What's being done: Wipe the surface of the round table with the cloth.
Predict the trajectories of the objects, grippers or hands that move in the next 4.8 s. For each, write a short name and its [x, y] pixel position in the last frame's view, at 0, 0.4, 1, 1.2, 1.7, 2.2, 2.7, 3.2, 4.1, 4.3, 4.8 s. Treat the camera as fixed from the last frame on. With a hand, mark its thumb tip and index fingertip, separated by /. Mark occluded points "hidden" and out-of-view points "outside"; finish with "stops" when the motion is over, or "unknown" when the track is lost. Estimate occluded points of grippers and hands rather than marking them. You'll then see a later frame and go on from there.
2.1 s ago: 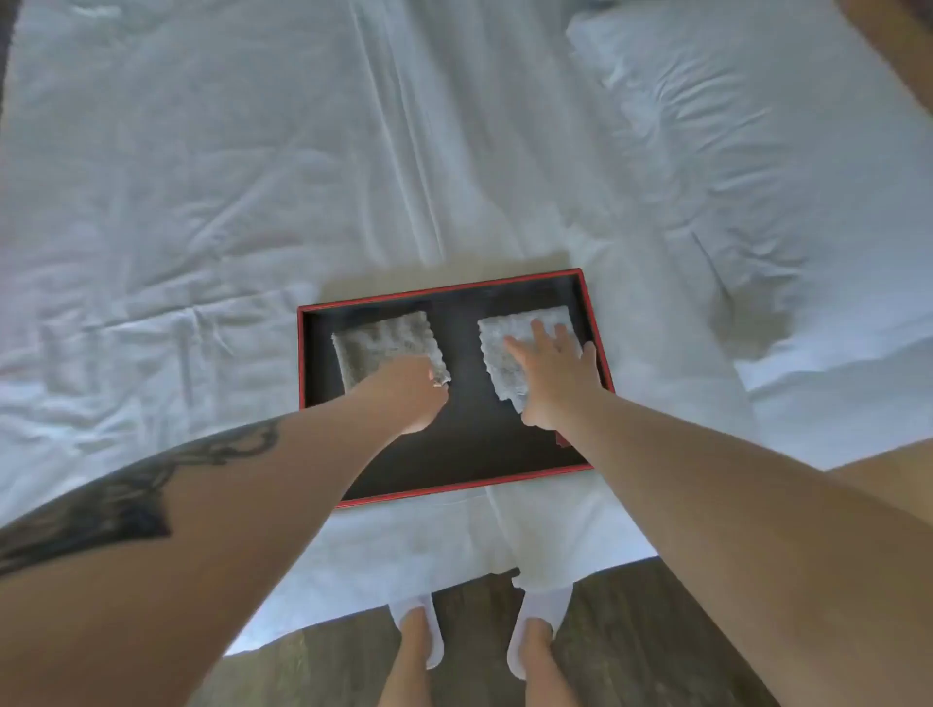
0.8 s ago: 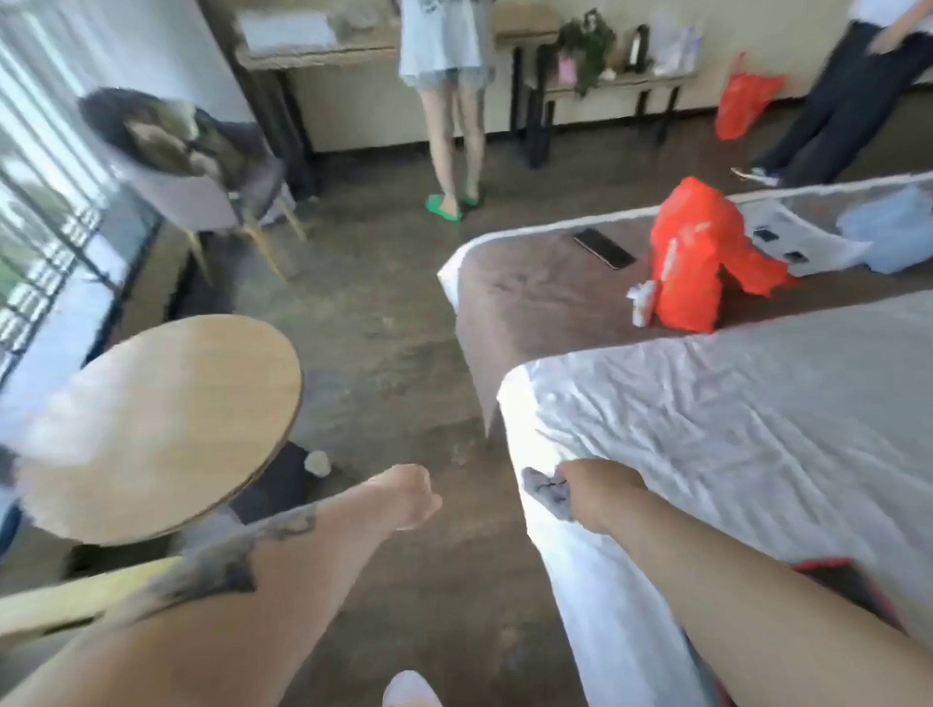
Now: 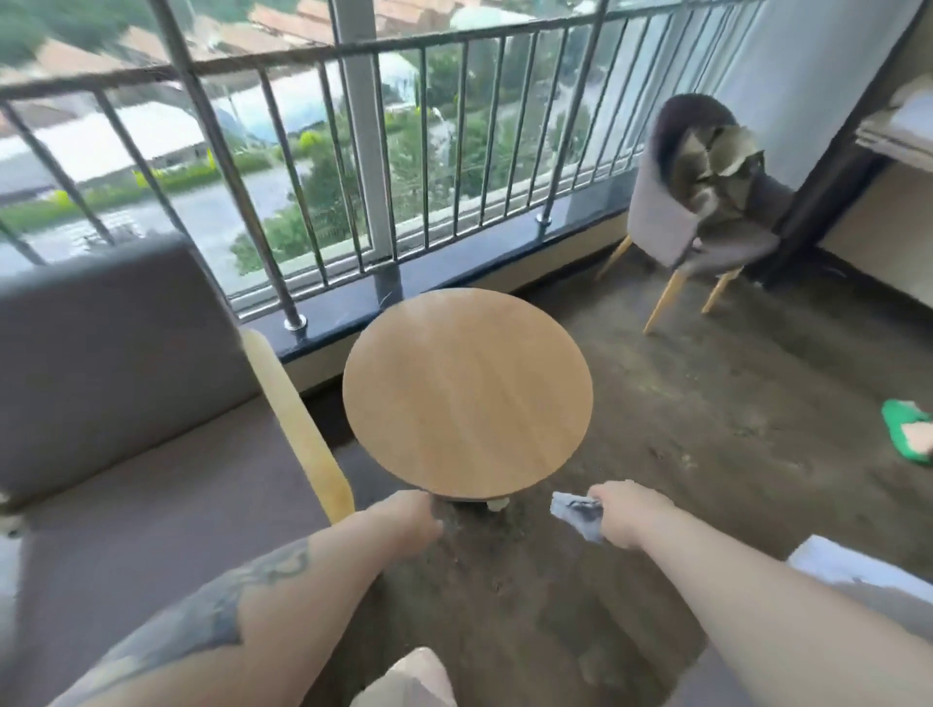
light grey folded cloth: [579, 515] [543, 460] [544, 441] [525, 458] [554, 424] [562, 428] [552, 400] [568, 387] [551, 440] [558, 383] [557, 389]
left hand: [440, 522]/[430, 522] [440, 468]/[434, 472] [472, 468]/[439, 460] [470, 471]/[438, 462] [513, 443]/[483, 438] [514, 457]/[481, 462] [516, 461]/[483, 468] [574, 437]/[547, 436] [555, 472]/[525, 483] [557, 446]/[530, 452] [559, 410]/[535, 426]
right hand: [602, 522]/[598, 519] [568, 465]/[548, 451] [527, 466]/[522, 454] [526, 486]/[507, 465] [541, 450]/[534, 425] [568, 449]/[547, 433] [544, 421]/[534, 398] [582, 407]/[559, 397] [571, 454]/[543, 450] [565, 410]/[542, 396] [581, 405]/[554, 403]

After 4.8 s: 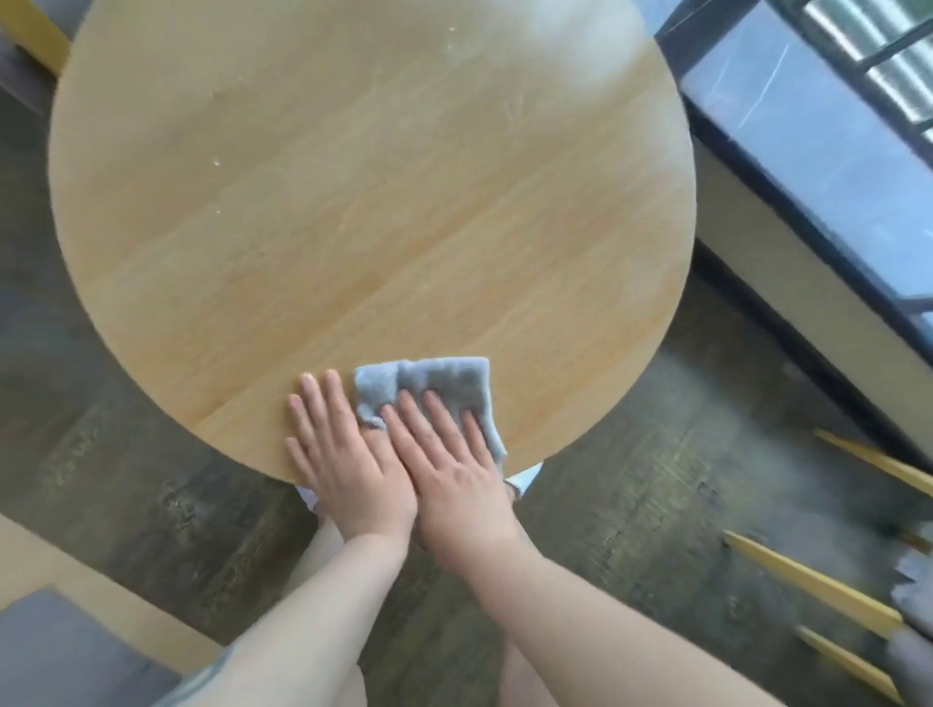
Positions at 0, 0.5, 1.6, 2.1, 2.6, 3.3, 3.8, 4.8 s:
light grey folded cloth: [430, 410] [620, 322] [505, 365] [639, 275] [573, 341] [512, 363] [573, 320] [618, 296]
left hand: [366, 424]/[324, 376] [402, 414]/[340, 395] [406, 406]/[359, 368] [495, 374]/[436, 347] [493, 379]/[433, 354] [444, 415]/[362, 417] [406, 439]/[344, 418] [510, 364]/[448, 339]
right hand: [401, 473]/[390, 407] [584, 358]/[593, 302] [470, 432]/[467, 370] [610, 328]/[597, 270] [568, 401]/[536, 354] [519, 429]/[473, 383] [541, 371]/[522, 314] [621, 352]/[584, 314]

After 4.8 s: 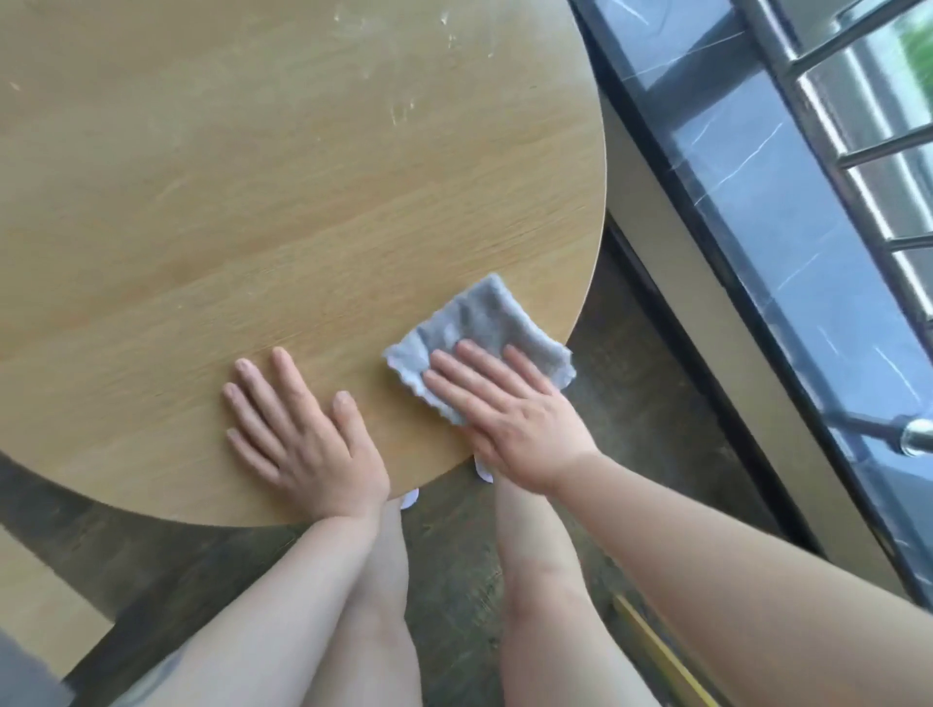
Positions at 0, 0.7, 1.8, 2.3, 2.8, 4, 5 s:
light grey folded cloth: [480, 354] [507, 296] [507, 258] [484, 308] [457, 349] [549, 155] [540, 122]
left hand: [335, 401]/[268, 357] [372, 382]/[307, 346] [367, 384]/[313, 347] [368, 401]/[316, 361] [371, 406]/[315, 362] [449, 286]/[389, 256] [427, 302]/[371, 258]
right hand: [466, 416]/[434, 366] [506, 366]/[466, 321] [503, 329]/[465, 290] [423, 360]/[428, 290] [452, 427]/[422, 390] [506, 201]/[485, 132] [489, 151]/[490, 67]

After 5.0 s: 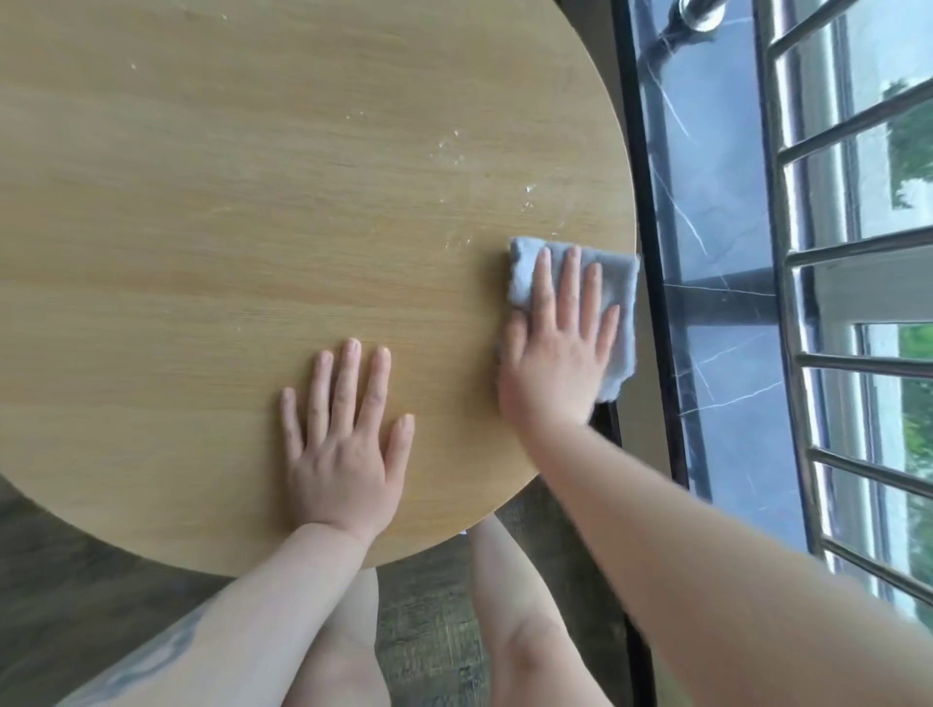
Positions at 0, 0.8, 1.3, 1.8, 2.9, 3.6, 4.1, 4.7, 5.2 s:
light grey folded cloth: [573, 315] [519, 376] [498, 351] [382, 453] [321, 451] [322, 424] [139, 452] [260, 485] [154, 329]
left hand: [401, 413]/[372, 349] [383, 404]/[362, 349] [298, 416]/[297, 346] [288, 417]/[294, 344] [187, 460]/[164, 390] [131, 423]/[124, 351] [50, 379]/[70, 310] [14, 368]/[59, 300] [4, 361]/[23, 286]
right hand: [520, 314]/[553, 251] [456, 372]/[491, 310] [455, 385]/[453, 323] [337, 469]/[354, 402] [278, 486]/[264, 430] [279, 432]/[306, 369] [84, 472]/[97, 403] [217, 455]/[283, 413] [86, 365]/[91, 296]

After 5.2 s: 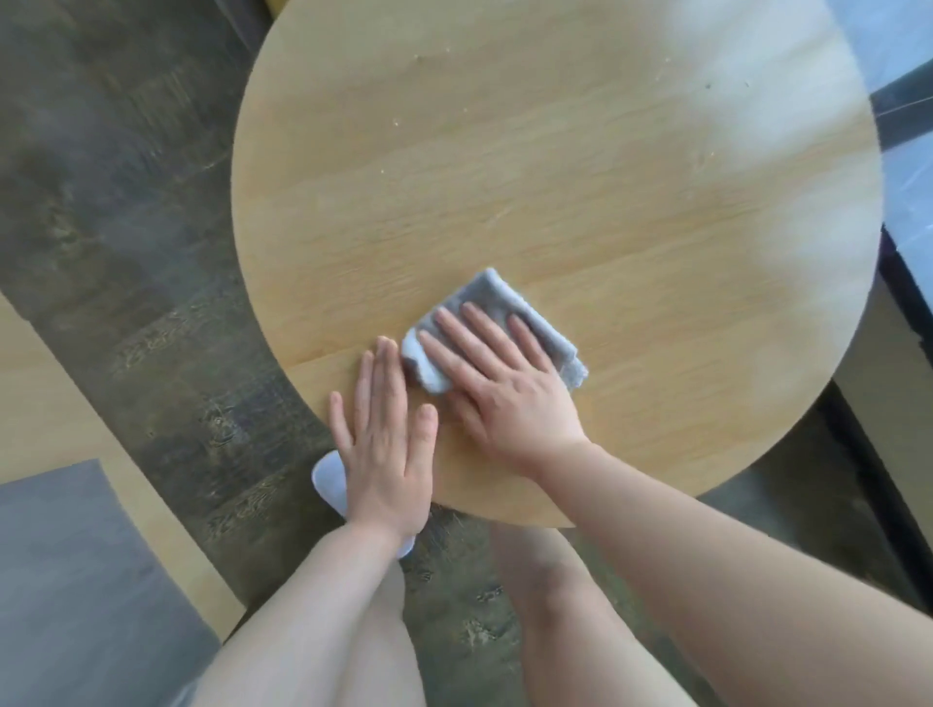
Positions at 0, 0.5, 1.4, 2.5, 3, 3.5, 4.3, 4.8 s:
light grey folded cloth: [491, 337] [542, 461] [399, 266] [388, 221] [427, 244] [718, 266] [618, 224] [841, 102]
left hand: [422, 399]/[389, 342] [365, 387]/[356, 322] [292, 340]/[246, 282] [356, 386]/[317, 323] [371, 359]/[303, 307] [522, 265]/[484, 200] [541, 257]/[520, 196] [555, 235]/[555, 178]
right hand: [454, 387]/[433, 330] [494, 440]/[542, 392] [352, 292]/[348, 232] [341, 251]/[332, 190] [398, 290]/[374, 230] [664, 243]/[710, 197] [574, 270]/[552, 212] [788, 89]/[814, 33]

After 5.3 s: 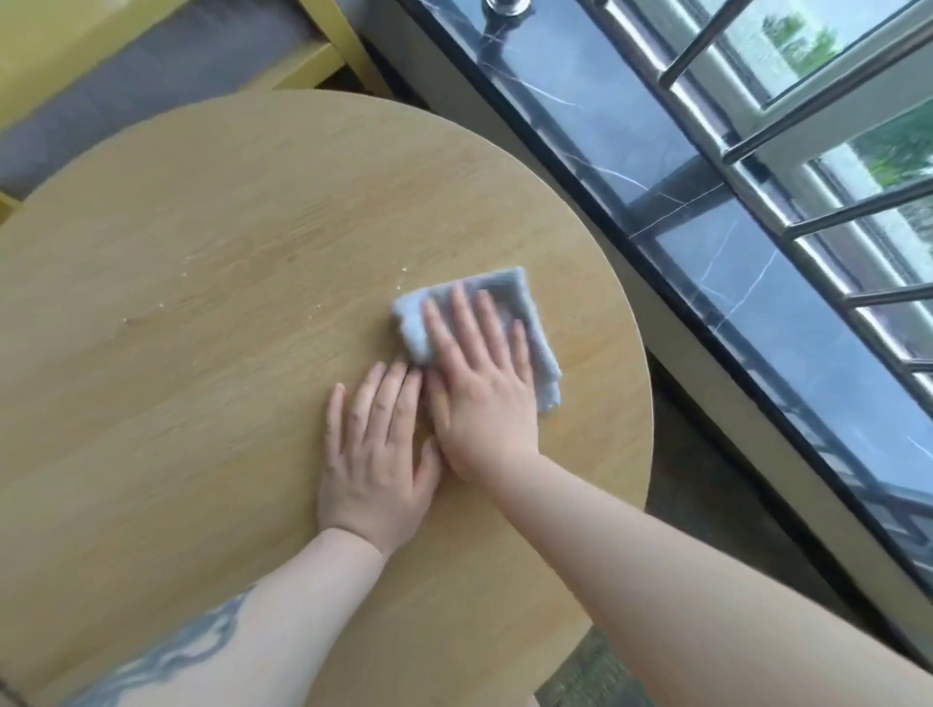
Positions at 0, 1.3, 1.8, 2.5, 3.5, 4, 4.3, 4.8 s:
light grey folded cloth: [478, 340] [493, 286] [387, 268] [441, 167] [433, 345] [597, 476] [555, 593] [397, 680]
left hand: [424, 429]/[399, 367] [412, 429]/[365, 357] [299, 442]/[285, 384] [297, 443]/[284, 384] [296, 445]/[277, 382] [298, 452]/[292, 392] [295, 581]/[307, 523] [297, 599]/[308, 536]
right hand: [431, 360]/[432, 295] [446, 326]/[431, 262] [365, 330]/[326, 281] [386, 161]/[390, 96] [406, 402]/[377, 348] [548, 465]/[590, 415] [502, 578]/[540, 521] outside/[336, 668]

